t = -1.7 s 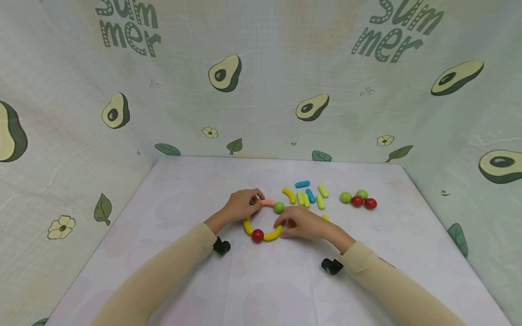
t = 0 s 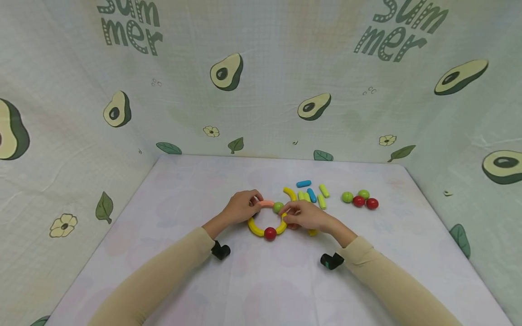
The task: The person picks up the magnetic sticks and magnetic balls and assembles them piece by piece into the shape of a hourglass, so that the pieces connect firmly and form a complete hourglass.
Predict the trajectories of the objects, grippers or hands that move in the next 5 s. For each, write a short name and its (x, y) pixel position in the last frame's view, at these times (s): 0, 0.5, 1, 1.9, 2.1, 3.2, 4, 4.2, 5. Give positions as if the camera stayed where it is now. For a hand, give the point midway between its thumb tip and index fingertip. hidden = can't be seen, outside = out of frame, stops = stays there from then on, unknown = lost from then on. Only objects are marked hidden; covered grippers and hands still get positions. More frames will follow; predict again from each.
short lime green magnetic stick: (321, 202) (321, 202) (321, 202) (321, 202) (321, 202) hidden (321, 199) (321, 201) (299, 196)
left hand: (263, 206) (263, 206) (264, 207) (259, 214) stops
right hand: (284, 220) (285, 215) (284, 213) (284, 213) (284, 213) (312, 199) (325, 202) (326, 203) (302, 198)

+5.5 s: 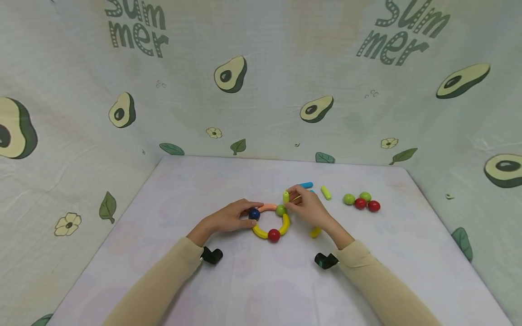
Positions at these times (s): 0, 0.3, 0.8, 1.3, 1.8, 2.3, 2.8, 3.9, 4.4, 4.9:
short lime green magnetic stick: (286, 198) (284, 200) (280, 197) (275, 194) (271, 193) (265, 196) stops
left hand: (261, 217) (261, 217) (261, 216) (261, 215) (259, 218) (258, 218) (260, 218) (267, 195) stops
right hand: (288, 201) (285, 203) (282, 199) (277, 195) (272, 195) (266, 198) (267, 198) (271, 198) (302, 194) (316, 195)

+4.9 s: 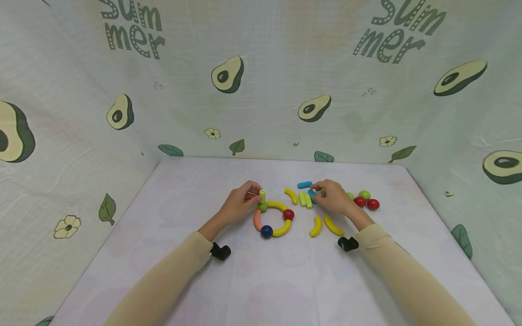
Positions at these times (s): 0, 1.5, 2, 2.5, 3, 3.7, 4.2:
short blue magnetic stick: (312, 194) (311, 195) (292, 200) (288, 203) stops
right hand: (315, 194) (313, 196) (293, 201) (289, 204) (289, 205) (307, 196) (344, 192)

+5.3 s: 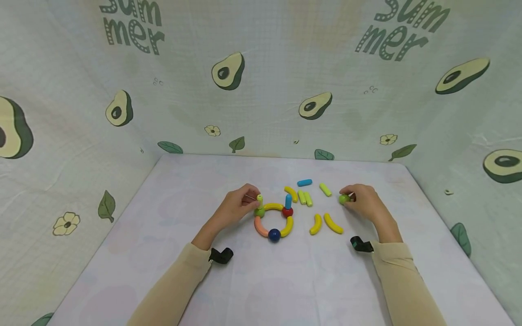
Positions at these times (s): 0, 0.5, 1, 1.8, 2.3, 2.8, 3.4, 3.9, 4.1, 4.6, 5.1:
short lime green magnetic stick: (325, 189) (325, 189) (325, 189) (320, 187) (301, 200) (283, 215) (275, 225) stops
right hand: (346, 200) (343, 198) (339, 196) (321, 187) (301, 203) (282, 219) (276, 229) (275, 230) (275, 230) (304, 205) (336, 197)

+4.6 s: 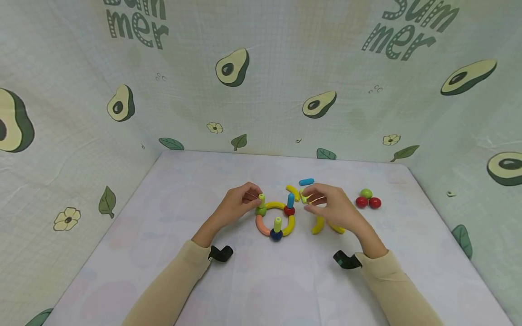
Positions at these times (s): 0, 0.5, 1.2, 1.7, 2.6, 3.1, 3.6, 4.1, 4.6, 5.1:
green magnetic ball: (342, 200) (342, 200) (338, 201) (319, 192) (291, 190) (286, 191) (280, 193) (276, 195) stops
left hand: (262, 201) (262, 200) (262, 200) (263, 200) (263, 201) (267, 202) (268, 203) (271, 205) (272, 200) (273, 200)
right hand: (307, 205) (338, 197) (338, 204) (321, 195) (291, 193) (288, 194) (282, 196) stops

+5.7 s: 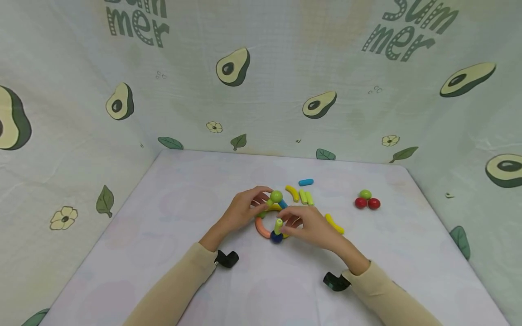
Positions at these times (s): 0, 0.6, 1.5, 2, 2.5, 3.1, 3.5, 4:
right hand: (281, 228) (279, 221) (279, 222) (280, 222) (281, 220) (298, 207) (314, 196) (311, 197)

